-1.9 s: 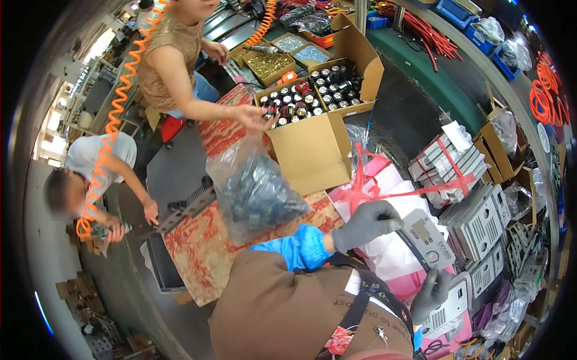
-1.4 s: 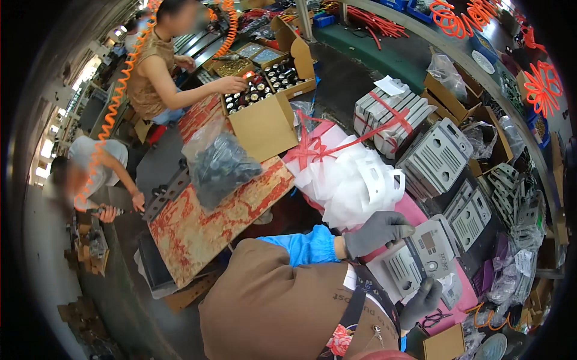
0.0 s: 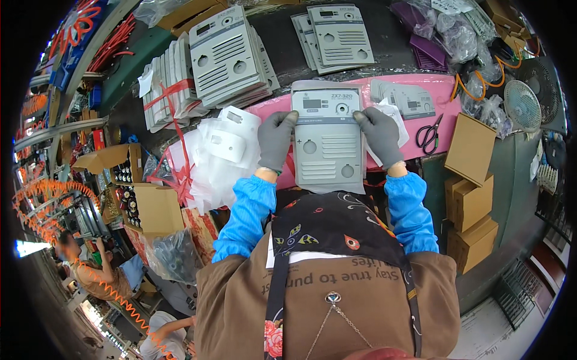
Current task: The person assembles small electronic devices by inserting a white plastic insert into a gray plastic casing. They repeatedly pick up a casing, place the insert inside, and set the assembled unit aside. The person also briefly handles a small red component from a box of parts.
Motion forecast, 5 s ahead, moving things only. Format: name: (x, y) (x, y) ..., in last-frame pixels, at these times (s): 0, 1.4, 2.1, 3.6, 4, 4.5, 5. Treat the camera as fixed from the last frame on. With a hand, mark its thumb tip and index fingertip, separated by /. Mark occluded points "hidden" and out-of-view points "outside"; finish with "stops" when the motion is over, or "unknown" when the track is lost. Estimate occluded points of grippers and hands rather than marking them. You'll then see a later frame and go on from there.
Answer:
gray printed control-panel sticker: (325, 106) (326, 106) (326, 106) (313, 113) (313, 113) hidden hidden
red and black socket connector: hidden hidden hidden hidden hidden (127, 211) (130, 227)
left hand: (295, 114)/(296, 118) (297, 119)/(295, 122) (298, 118)/(296, 122) (286, 116)/(274, 115) (137, 210)/(128, 210) (132, 210)/(123, 210) (132, 223)/(124, 229)
right hand: (355, 115)/(362, 120) (357, 116)/(365, 125) (358, 116)/(365, 124) (360, 104)/(378, 104) (288, 141)/(305, 142) (221, 172)/(230, 171) (200, 186)/(207, 183)

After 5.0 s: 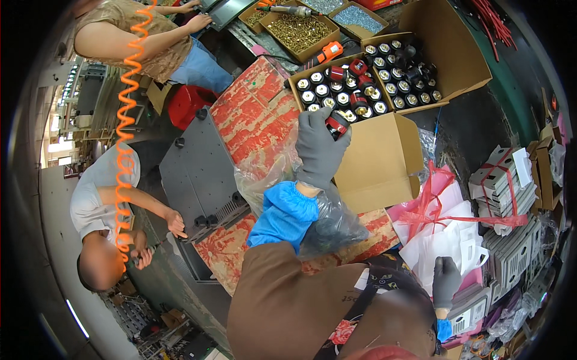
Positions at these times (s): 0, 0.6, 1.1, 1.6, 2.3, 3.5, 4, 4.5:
red and black socket connector: (336, 125) (325, 111) (360, 105) (367, 112) (369, 109) (330, 106) (276, 119) (270, 106)
left hand: (347, 130)/(326, 110) (334, 118)/(322, 99) (371, 119)/(363, 91) (375, 125)/(366, 90) (378, 123)/(372, 94) (329, 114)/(336, 88) (259, 114)/(275, 107) (248, 104)/(269, 101)

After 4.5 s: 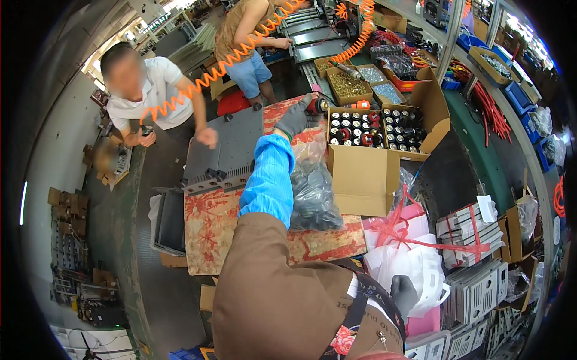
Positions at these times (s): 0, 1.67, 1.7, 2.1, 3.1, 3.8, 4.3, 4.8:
red and black socket connector: (317, 106) hidden hidden (368, 112) (361, 120) (360, 116) hidden hidden
left hand: (308, 97)/(317, 106) (377, 126)/(369, 115) (378, 126)/(370, 116) (370, 119)/(371, 108) (357, 105)/(361, 109) (365, 107)/(363, 107) (368, 117)/(367, 115) (456, 213)/(467, 210)
right hand: (396, 278)/(397, 281) (389, 285)/(388, 289) (388, 286)/(387, 290) (388, 275)/(388, 279) (390, 265)/(390, 270) (390, 266)/(391, 271) (395, 270)/(396, 274) (399, 289)/(400, 291)

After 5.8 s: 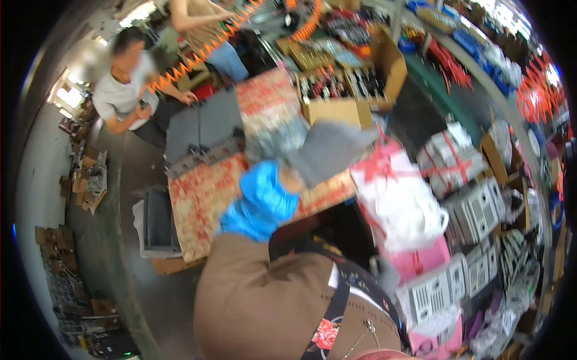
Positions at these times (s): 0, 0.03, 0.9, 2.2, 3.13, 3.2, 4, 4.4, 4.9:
gray vented metal panel: (437, 292) (437, 292) (437, 292) (437, 292) (437, 292) (437, 292) (436, 296) (457, 294) hidden
left hand: (359, 153)/(366, 138) (344, 150)/(348, 132) (257, 189)/(250, 181) (259, 153)/(250, 144) (426, 254)/(433, 245) (430, 257)/(437, 249) (437, 281)/(430, 273) (464, 258)/(450, 266) (442, 282)/(451, 272)
right hand: (373, 261)/(374, 262) (372, 257)/(373, 258) (372, 112)/(358, 121) (423, 298)/(423, 286) (446, 338)/(449, 333) (443, 335)/(448, 333) (436, 311)/(435, 313) (446, 328)/(459, 323) (446, 328)/(456, 325)

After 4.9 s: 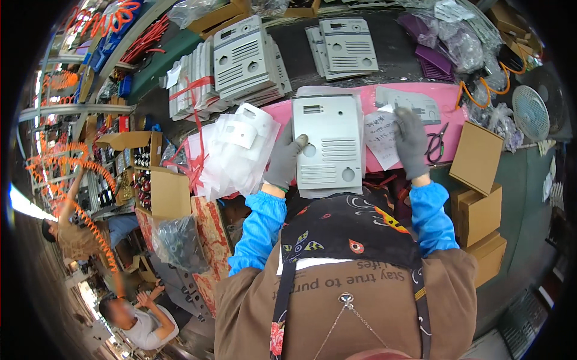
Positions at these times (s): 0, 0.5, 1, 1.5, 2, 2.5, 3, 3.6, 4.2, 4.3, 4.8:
gray printed control-panel sticker: (417, 108) (417, 108) (404, 106) (328, 143) (314, 140) (325, 113) (329, 107) (315, 119) (356, 139) (347, 143) (327, 149)
white sticker backing paper: hidden hidden hidden hidden hidden (311, 132) (327, 121) (319, 97) (217, 133) (245, 127) (245, 127)
left hand: (307, 137)/(304, 116) (300, 138)/(288, 121) (319, 132)/(309, 110) (334, 151)/(318, 139) (308, 145)/(311, 144) (275, 142)/(279, 146) (284, 145)/(283, 141) (303, 126)/(293, 125) (216, 119)/(201, 114) (230, 113)/(218, 108) (314, 156)/(318, 156)
right hand: (398, 126)/(398, 111) (411, 124)/(413, 101) (429, 113)/(424, 95) (342, 157)/(325, 125) (316, 151)/(314, 123) (341, 104)/(340, 104) (341, 99)/(341, 97) (321, 99)/(327, 96) (357, 115)/(364, 111) (346, 125)/(358, 119) (324, 182)/(328, 165)

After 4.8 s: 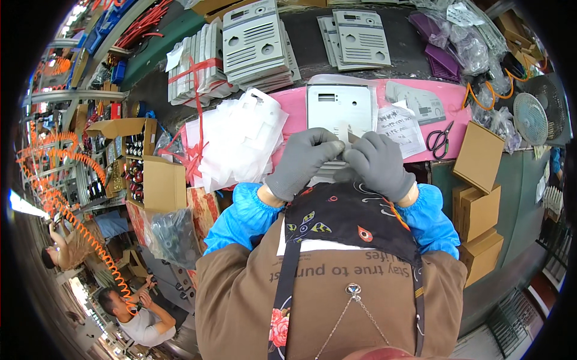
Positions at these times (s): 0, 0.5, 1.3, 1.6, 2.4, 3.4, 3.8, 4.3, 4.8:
gray vented metal panel: hidden hidden hidden hidden hidden hidden (372, 124) (444, 124) (392, 32)
gray vented metal panel: (339, 126) (339, 126) (339, 126) (339, 126) (339, 126) (339, 131) (376, 124) hidden hidden
gray printed control-panel sticker: (348, 139) (343, 135) (338, 103) (338, 104) (339, 104) (339, 102) hidden hidden hidden
white foam sheet: hidden hidden hidden hidden hidden hidden (362, 84) (396, 91) (349, 86)
left hand: (337, 145)/(339, 147) (312, 144)/(314, 148) (307, 109)/(308, 113) (308, 110)/(307, 114) (307, 111)/(307, 115) (315, 120)/(301, 124) (391, 117)/(368, 112) (408, 136)/(404, 106) (288, 102)/(297, 100)
right hand: (344, 173)/(351, 156) (380, 141)/(370, 146) (368, 111)/(373, 117) (368, 112)/(373, 118) (368, 112)/(372, 118) (366, 122)/(376, 127) (379, 133)/(370, 127) (423, 132)/(415, 121) (409, 40)/(395, 38)

